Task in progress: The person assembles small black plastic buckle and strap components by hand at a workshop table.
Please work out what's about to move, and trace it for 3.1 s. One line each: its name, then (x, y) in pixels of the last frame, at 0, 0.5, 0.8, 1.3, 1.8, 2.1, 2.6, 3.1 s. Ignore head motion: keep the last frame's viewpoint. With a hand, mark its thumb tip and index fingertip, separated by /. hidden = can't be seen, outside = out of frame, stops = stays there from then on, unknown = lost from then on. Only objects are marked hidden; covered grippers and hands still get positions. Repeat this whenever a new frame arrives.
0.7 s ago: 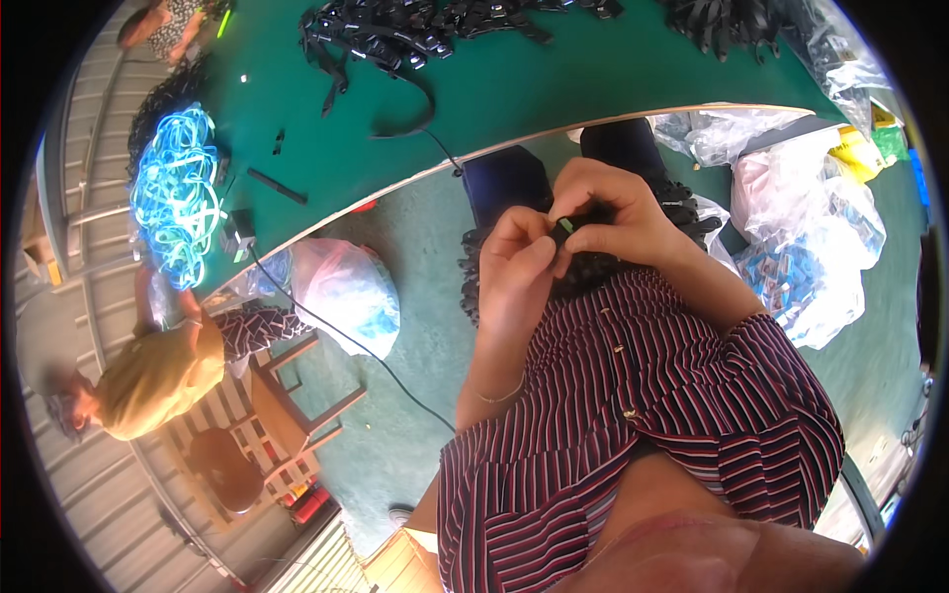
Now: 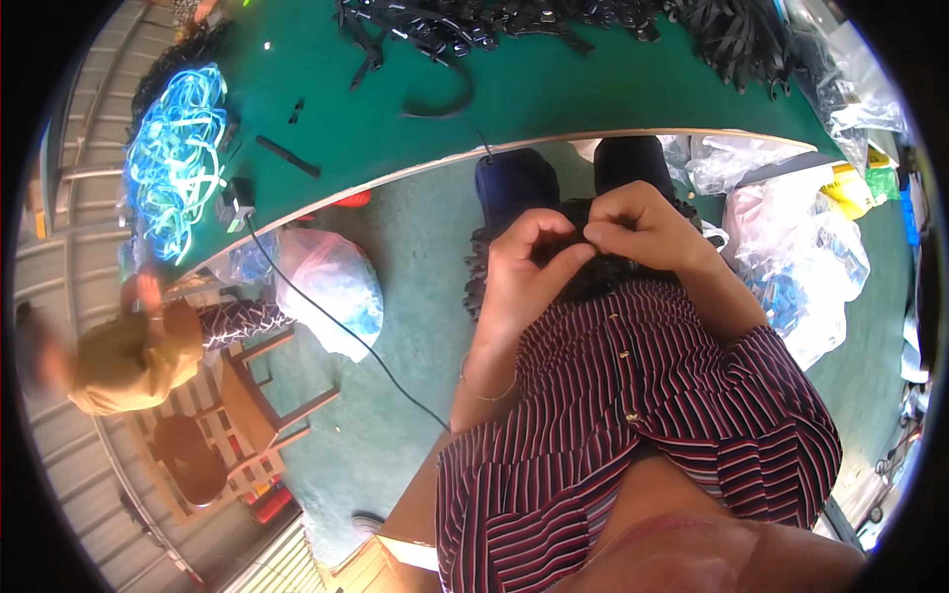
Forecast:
black strap with plastic buckle: (581, 239) (596, 280) (580, 239) (581, 225) (564, 218) (540, 227) (558, 214) (564, 215)
left hand: (583, 247)/(566, 229) (590, 284)/(585, 280) (563, 248)/(576, 252) (559, 224)/(570, 232) (512, 225)/(531, 210) (470, 214)/(500, 208) (529, 220)/(549, 230) (524, 216)/(563, 256)
right hand: (587, 232)/(605, 242) (608, 277)/(624, 285) (596, 249)/(607, 248) (592, 235)/(586, 207) (579, 229)/(578, 199) (572, 216)/(563, 192) (586, 220)/(585, 207) (588, 224)/(592, 209)

